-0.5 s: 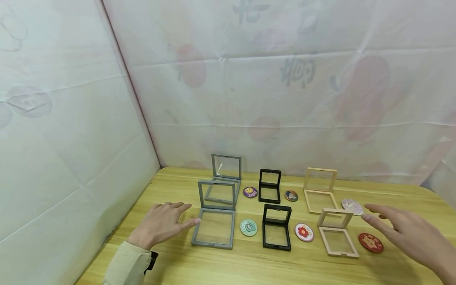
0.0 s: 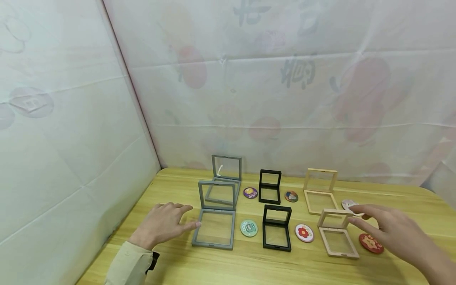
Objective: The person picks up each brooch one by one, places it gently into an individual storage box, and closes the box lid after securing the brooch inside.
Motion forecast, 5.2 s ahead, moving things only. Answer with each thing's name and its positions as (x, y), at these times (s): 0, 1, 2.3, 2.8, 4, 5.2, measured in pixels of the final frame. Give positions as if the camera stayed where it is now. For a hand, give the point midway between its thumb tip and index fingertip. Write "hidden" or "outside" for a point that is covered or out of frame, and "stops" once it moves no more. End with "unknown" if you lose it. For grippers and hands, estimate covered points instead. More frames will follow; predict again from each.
left hand: (198, 219) (199, 226) (203, 230) (203, 232) (203, 235) (206, 238)
right hand: (356, 218) (317, 223) (275, 228) (266, 231) (253, 236) (250, 234)

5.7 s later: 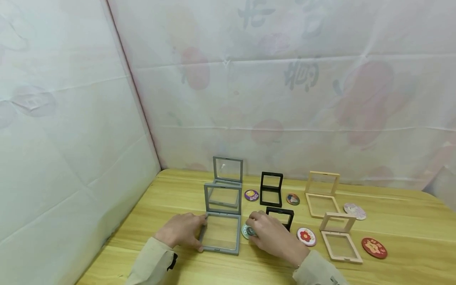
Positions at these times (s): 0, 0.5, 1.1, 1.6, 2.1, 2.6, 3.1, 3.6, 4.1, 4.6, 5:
mint green round brooch: (250, 231) (250, 231) (249, 231) (249, 231) (245, 227) (241, 226) (236, 226) (231, 226) (227, 227) (225, 226) (224, 228)
right hand: (251, 236) (250, 237) (250, 236) (250, 236) (246, 232) (242, 231) (237, 230) (233, 232) (232, 235) (228, 235) (227, 235)

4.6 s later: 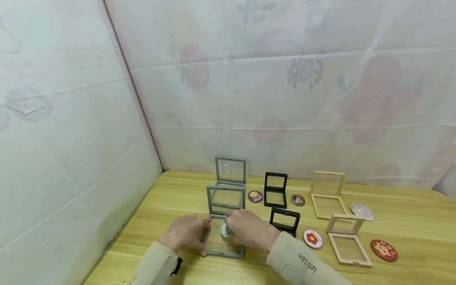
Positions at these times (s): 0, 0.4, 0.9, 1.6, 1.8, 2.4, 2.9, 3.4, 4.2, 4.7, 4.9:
left hand: (210, 246) (210, 247) (210, 247) (210, 247) (210, 246) (210, 247) (210, 241) (214, 224) (211, 213) (207, 205) (207, 200)
right hand: (232, 238) (232, 238) (231, 240) (227, 239) (226, 239) (228, 236) (227, 232) (233, 222) (245, 216) (250, 206) (248, 202)

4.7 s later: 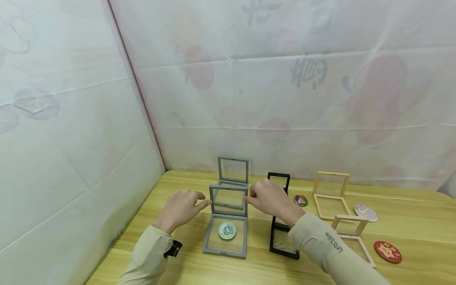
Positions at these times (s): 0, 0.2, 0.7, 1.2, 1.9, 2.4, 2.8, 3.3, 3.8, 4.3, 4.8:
gray hinged display box: (227, 223) (227, 223) (227, 224) (227, 225) (227, 227) (227, 231) stops
left hand: (210, 205) (210, 199) (212, 191) (216, 191) (214, 201) (213, 207) (217, 214) (216, 221) (216, 225) (216, 228) (216, 231)
right hand: (253, 205) (251, 202) (247, 196) (245, 199) (243, 206) (247, 217) (241, 225) (244, 234) (247, 238) (243, 236) (242, 234)

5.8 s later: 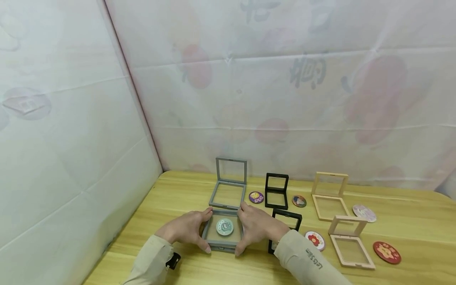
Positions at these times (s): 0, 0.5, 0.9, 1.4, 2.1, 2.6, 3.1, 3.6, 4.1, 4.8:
left hand: (212, 235) (212, 236) (212, 237) (212, 237) (212, 237) (223, 230) (226, 223) (231, 226) (229, 227) (232, 229)
right hand: (240, 237) (238, 238) (237, 239) (237, 240) (237, 238) (238, 227) (248, 231) (264, 238) (285, 257) (294, 251)

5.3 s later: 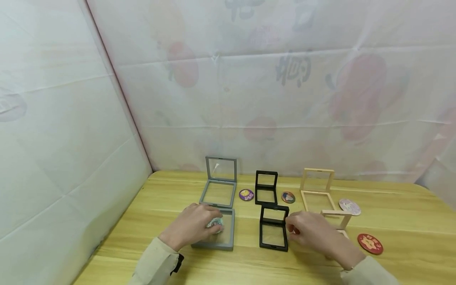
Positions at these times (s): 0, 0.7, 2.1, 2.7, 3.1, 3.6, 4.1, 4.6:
left hand: (226, 226) (237, 225) (262, 234) (262, 245) stops
right hand: (295, 239) (303, 238) (304, 235) (303, 239) (303, 241) (302, 241) (301, 240) (301, 236)

